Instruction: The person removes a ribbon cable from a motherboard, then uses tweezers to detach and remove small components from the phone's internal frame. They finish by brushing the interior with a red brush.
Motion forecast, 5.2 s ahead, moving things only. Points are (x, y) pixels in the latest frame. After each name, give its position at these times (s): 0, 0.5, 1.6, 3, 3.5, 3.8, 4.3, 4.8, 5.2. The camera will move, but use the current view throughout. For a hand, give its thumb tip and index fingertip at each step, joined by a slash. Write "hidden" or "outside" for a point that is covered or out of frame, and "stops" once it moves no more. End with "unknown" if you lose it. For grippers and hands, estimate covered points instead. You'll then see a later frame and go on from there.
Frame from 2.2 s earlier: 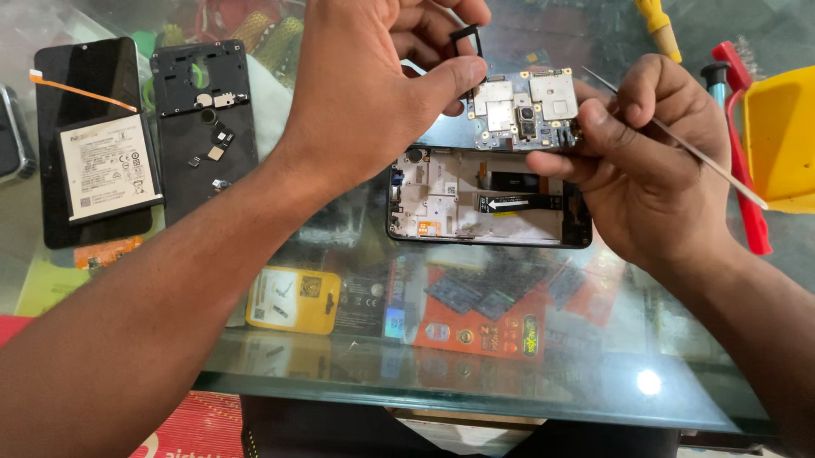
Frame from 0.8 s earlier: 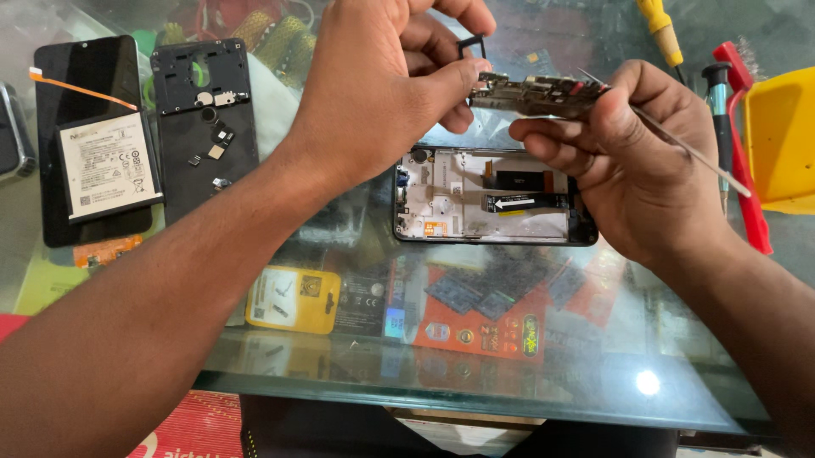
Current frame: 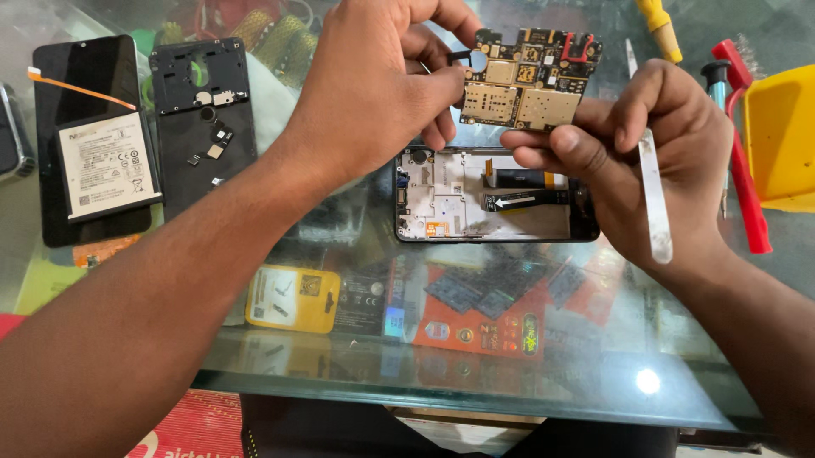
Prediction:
phone motherboard: (528, 80) (542, 48) outside hidden hidden hidden hidden hidden hidden
black SIM tray: (461, 59) (468, 20) hidden hidden hidden hidden hidden hidden hidden
metal tweezers: (647, 155) (685, 118) outside hidden hidden hidden hidden hidden hidden
left hand: (463, 68)/(467, 44) (478, 35)/(485, 10) unknown
right hand: (571, 130)/(624, 136) (584, 129)/(661, 120) outside unknown

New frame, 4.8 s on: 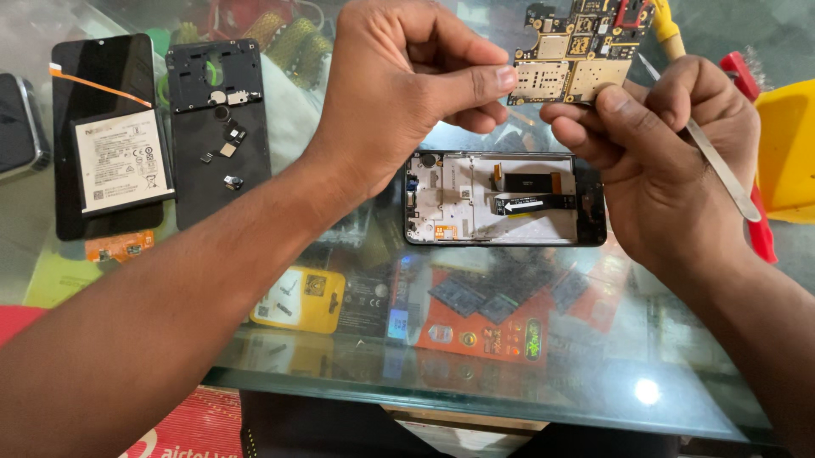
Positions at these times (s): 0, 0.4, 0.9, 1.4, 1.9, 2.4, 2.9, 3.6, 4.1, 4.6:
phone motherboard: (581, 51) outside outside outside outside hidden outside hidden hidden hidden
black SIM tray: (530, 64) (569, 9) outside outside hidden hidden hidden hidden hidden hidden
metal tweezers: (699, 139) (804, 99) outside outside hidden hidden hidden hidden hidden hidden
left hand: (510, 71)/(504, 65) (551, 2)/outside outside outside unknown
right hand: (618, 95)/(659, 111) (701, 49)/(756, 69) outside outside outside unknown

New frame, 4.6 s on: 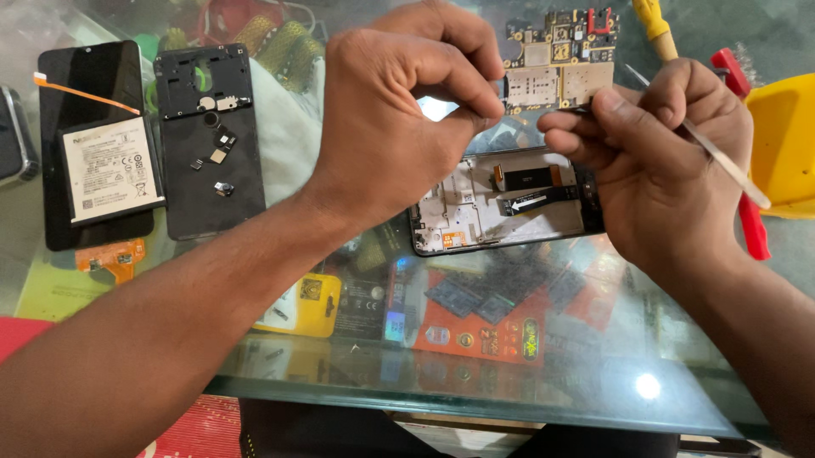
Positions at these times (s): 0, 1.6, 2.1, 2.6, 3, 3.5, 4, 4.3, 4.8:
phone motherboard: (560, 62) (584, 125) (451, 123) (443, 167) (443, 167) (443, 167) hidden hidden hidden
metal tweezers: (698, 136) (726, 220) (761, 310) outside (786, 422) outside hidden outside outside
opened phone frame with ribbon cables: (506, 200) (506, 200) (506, 200) (506, 200) (575, 312) (570, 426) outside (566, 454) (551, 408)
small blue-black phone component: (428, 212) (428, 212) (428, 212) (428, 212) (462, 250) (533, 328) (576, 375) (547, 366) (517, 333)
left hand: (492, 104)/(498, 108) (517, 175)/(530, 86) (419, 112)/(419, 125) (474, 167)/(435, 157) (522, 441)/(570, 371) outside outside outside (508, 423)/(520, 384)
right hand: (615, 96)/(658, 114) (628, 173)/(681, 203) (654, 246)/(724, 279) (809, 316)/(807, 350) (696, 392)/(768, 431) outside unknown

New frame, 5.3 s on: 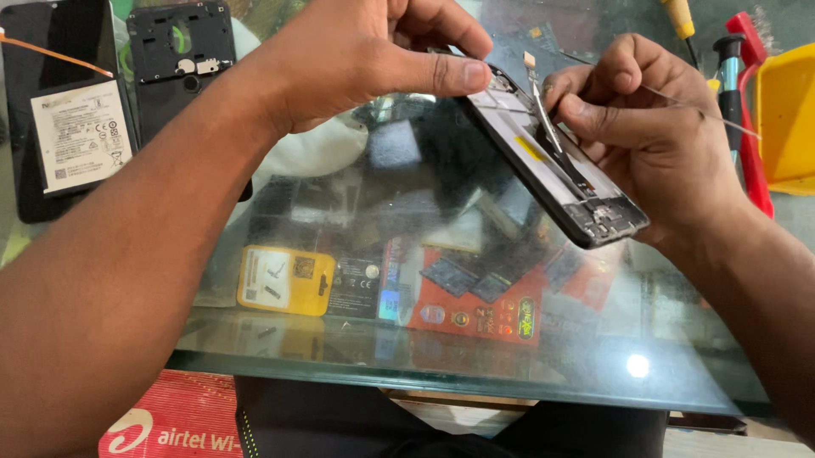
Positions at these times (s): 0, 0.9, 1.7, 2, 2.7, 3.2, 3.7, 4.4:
metal tweezers: (669, 99) (629, 167) (589, 147) (607, 127) (652, 118) (603, 110) (573, 93) (548, 147)
opened phone frame with ribbon cables: (545, 150) (507, 180) (491, 176) (483, 176) (483, 176) (487, 168) (479, 203) (464, 203)
small blue-black phone component: (489, 61) (508, 89) (495, 105) (486, 102) (486, 102) (493, 104) (465, 136) (441, 141)
left hand: (475, 89)/(478, 59) (488, 95)/(505, 63) (481, 99)/(480, 80) (476, 85)/(478, 64) (471, 58)/(482, 35) (457, 116)/(482, 86) (404, 162)/(486, 121) (388, 173)/(453, 127)
right hand: (571, 104)/(627, 97) (552, 184)/(609, 188) (526, 167)/(565, 168) (535, 124)/(554, 139) (594, 76)/(557, 97) (562, 92)/(541, 96) (581, 72)/(526, 85) (507, 153)/(515, 151)

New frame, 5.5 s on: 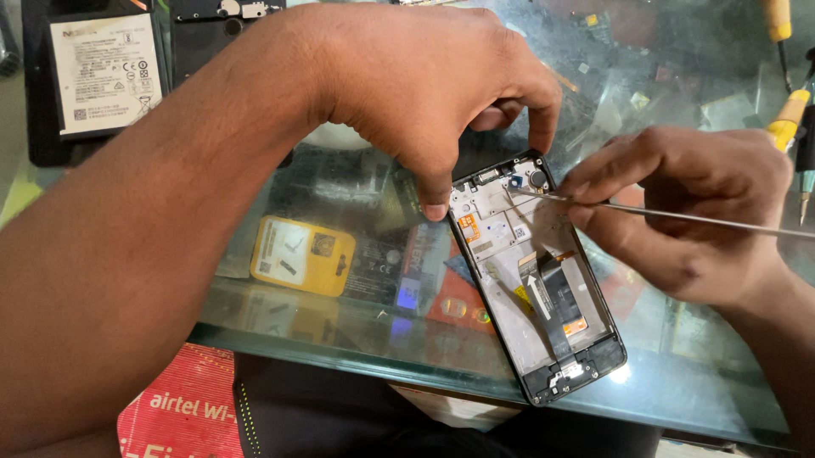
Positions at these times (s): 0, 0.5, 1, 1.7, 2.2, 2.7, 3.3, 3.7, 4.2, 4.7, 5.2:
metal tweezers: (662, 214) (623, 238) (737, 158) (742, 179) (754, 158) (733, 207) (701, 243) (705, 211) (751, 162) (728, 167) (708, 213)
opened phone frame with ribbon cables: (535, 277) (537, 281) (549, 277) (556, 279) (556, 279) (556, 279) (552, 280) (547, 292) (551, 293) (567, 262) (574, 248)
small blue-black phone component: (516, 182) hidden hidden hidden (517, 76) hidden hidden hidden hidden hidden hidden
left hand: (415, 213)/(523, 146) (420, 215)/(530, 144) (430, 205)/(534, 144) (611, 131)/(621, 126) (498, 82)/(511, 61) (507, 194)/(638, 75) (467, 228)/(583, 132) (485, 223)/(588, 133) (478, 261)/(605, 197) (457, 244)/(562, 146) (465, 255)/(537, 149)
right hand: (593, 201)/(596, 194) (546, 198)/(544, 176) (647, 110)/(683, 135) (629, 130)/(666, 126) (673, 137)/(654, 124) (623, 200)/(637, 198) (585, 209)/(615, 205) (599, 182)/(638, 169) (643, 186)/(652, 179) (641, 161)/(647, 150) (603, 188)/(614, 181)

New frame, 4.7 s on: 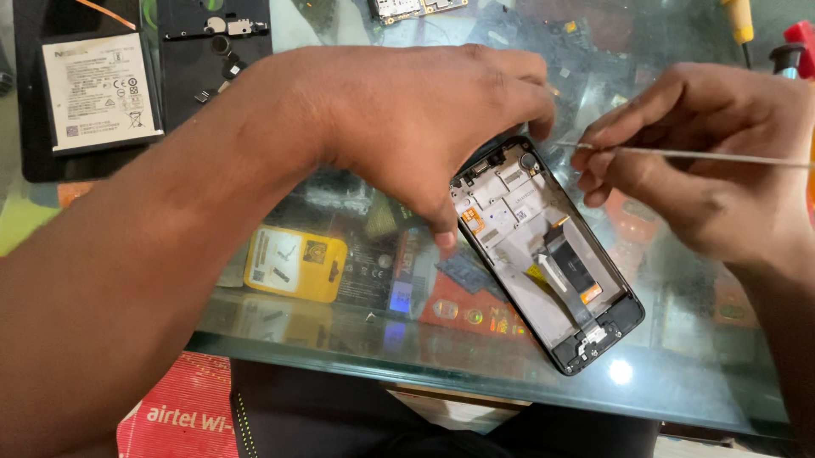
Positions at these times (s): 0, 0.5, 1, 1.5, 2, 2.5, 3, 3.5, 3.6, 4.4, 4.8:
metal tweezers: (688, 154) (671, 199) (637, 236) (618, 249) (637, 215) (665, 201) (663, 155) (655, 134) (655, 139) (655, 185) (649, 207)
left hand: (435, 240)/(531, 140) (443, 250)/(507, 144) (433, 246)/(496, 139) (434, 246)/(492, 142) (431, 246)/(490, 140) (425, 247)/(486, 139) (420, 248)/(479, 147) (420, 254)/(478, 152) (420, 254)/(476, 153) (423, 255)/(479, 152) (426, 252)/(484, 155)
right hand: (607, 152)/(612, 141) (572, 179)/(582, 172) (543, 195)/(566, 189) (531, 205)/(562, 196) (561, 182)/(583, 177) (554, 169)/(561, 163) (558, 156)/(556, 166) (561, 145)/(561, 156) (561, 146)/(562, 157) (549, 175)/(555, 173) (543, 179)/(551, 172)

